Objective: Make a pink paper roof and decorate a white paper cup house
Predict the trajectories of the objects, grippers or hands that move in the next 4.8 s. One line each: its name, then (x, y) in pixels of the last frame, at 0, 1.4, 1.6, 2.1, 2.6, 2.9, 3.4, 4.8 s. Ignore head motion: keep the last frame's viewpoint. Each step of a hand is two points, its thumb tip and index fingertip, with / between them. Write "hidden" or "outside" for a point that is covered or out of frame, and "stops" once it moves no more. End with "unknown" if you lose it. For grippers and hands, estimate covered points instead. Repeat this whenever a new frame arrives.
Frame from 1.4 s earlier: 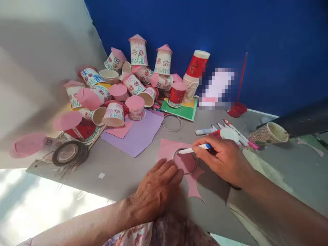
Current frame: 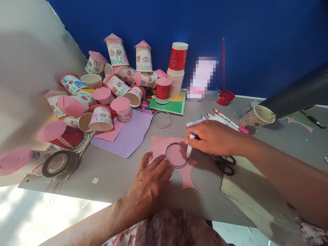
pink paper sheet: (173, 157) (173, 157) (173, 157) (170, 159) (152, 147) (160, 126) (160, 148) (175, 138)
black-handled scissors: (223, 163) (223, 163) (223, 163) (216, 158) (225, 157) (207, 136) (203, 139) (195, 161)
white marker with blue end: (190, 146) (194, 135) (182, 128) (178, 128) (178, 128) hidden hidden hidden
thick metal ring: (177, 155) (144, 138) (129, 128) stops
left hand: (170, 177)/(174, 171) (150, 154)/(148, 150) (151, 158)/(144, 156) (152, 158)/(148, 160) (135, 155)/(133, 149) (150, 143)/(145, 133) unknown
right hand: (189, 139)/(191, 146) (207, 142)/(199, 136) (192, 133)/(186, 128) (222, 157)/(219, 157) (225, 157)/(218, 160) (198, 147)/(191, 140) (190, 153)/(197, 150) (185, 155)/(189, 165)

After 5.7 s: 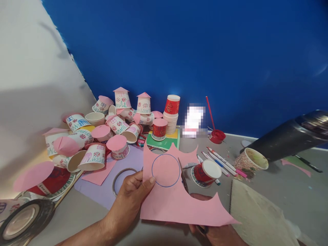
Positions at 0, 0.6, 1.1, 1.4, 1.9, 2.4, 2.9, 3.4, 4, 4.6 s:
pink paper sheet: (170, 193) (167, 193) (164, 193) (163, 194) (161, 197) (158, 199) (155, 202) (151, 205) (146, 211) (140, 215)
black-handled scissors: (189, 193) (188, 194) (187, 194) (187, 194) (188, 197) (188, 199) (188, 202) (188, 205) (187, 210) (188, 212)
left hand: (161, 181)/(164, 180) (159, 181)/(160, 179) (157, 179)/(161, 176) (157, 180)/(160, 175) (158, 179)/(158, 187) (154, 182)/(156, 184) (153, 182)/(154, 187) (151, 187)/(148, 193) (149, 188)/(148, 197) (146, 190)/(145, 198)
right hand: (188, 208)/(188, 226) (187, 217)/(195, 228) unknown

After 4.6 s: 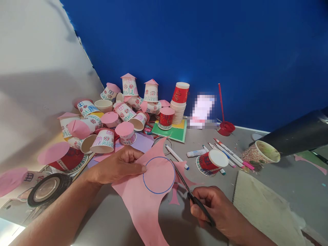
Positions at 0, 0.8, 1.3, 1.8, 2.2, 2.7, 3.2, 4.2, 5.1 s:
pink paper sheet: (147, 191) (144, 197) (162, 196) (156, 171) (138, 158) (141, 159) (143, 162) stops
black-handled scissors: (191, 194) (196, 185) (206, 179) (202, 176) (187, 186) (184, 189) stops
left hand: (152, 170)/(151, 178) (151, 176)/(147, 183) (170, 174)/(170, 182) (174, 175)/(176, 187) (160, 151)/(165, 172) (160, 157)/(168, 166) (163, 160)/(173, 175) (164, 157)/(167, 170) (165, 159)/(154, 181)
right hand: (186, 210)/(200, 214) (191, 202)/(190, 201) (188, 190)/(191, 183) (185, 186)/(186, 182) (187, 197)/(180, 209) (183, 199)/(179, 211) (182, 200)/(179, 213) (182, 198)/(186, 216) (185, 201)/(189, 216)

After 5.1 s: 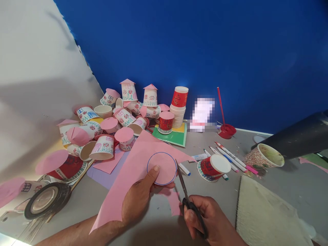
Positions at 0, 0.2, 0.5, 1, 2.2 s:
left hand: (165, 167)/(154, 190) (163, 168)/(162, 188) (166, 165)/(162, 186) (162, 167)/(164, 191) (167, 171)/(169, 183)
right hand: (187, 212)/(192, 226) (186, 209)/(192, 225) (188, 211)/(188, 224) (185, 209)/(187, 225) (182, 208)/(184, 226)

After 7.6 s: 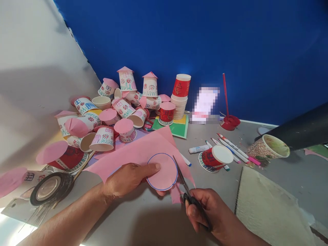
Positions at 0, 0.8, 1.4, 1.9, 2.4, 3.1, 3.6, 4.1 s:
pink paper sheet: (150, 154) (147, 155) (148, 156) (150, 155) (151, 157) (151, 161) (153, 162) (151, 164)
black-handled scissors: (188, 193) (188, 197) (188, 200) (188, 200) (188, 201) (187, 204) (188, 206) (189, 208)
left hand: (161, 165)/(163, 189) (161, 170)/(162, 196) (162, 175)/(164, 199) (161, 170)/(156, 183) (163, 174)/(151, 186) (165, 178)/(160, 194) (159, 184)/(165, 182) (156, 187)/(164, 194)
right hand: (186, 207)/(192, 219) (184, 212)/(195, 224) (187, 216)/(195, 226) (188, 217)/(196, 228) (184, 220)/(195, 228) (180, 226)/(196, 232) (181, 230)/(195, 233) (186, 228)/(198, 236)

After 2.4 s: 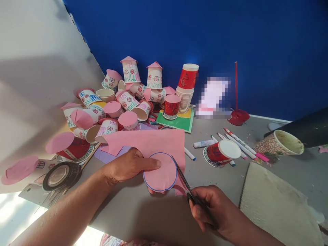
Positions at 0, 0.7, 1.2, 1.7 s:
pink paper sheet: (155, 149) (155, 153) (157, 155) (155, 156)
left hand: (167, 166)/(155, 178) (169, 170)/(164, 186) (163, 176)/(168, 174) (159, 178)/(167, 185)
right hand: (188, 211)/(197, 219) (183, 216)/(198, 222) (184, 219)/(197, 223) (188, 218)/(200, 225)

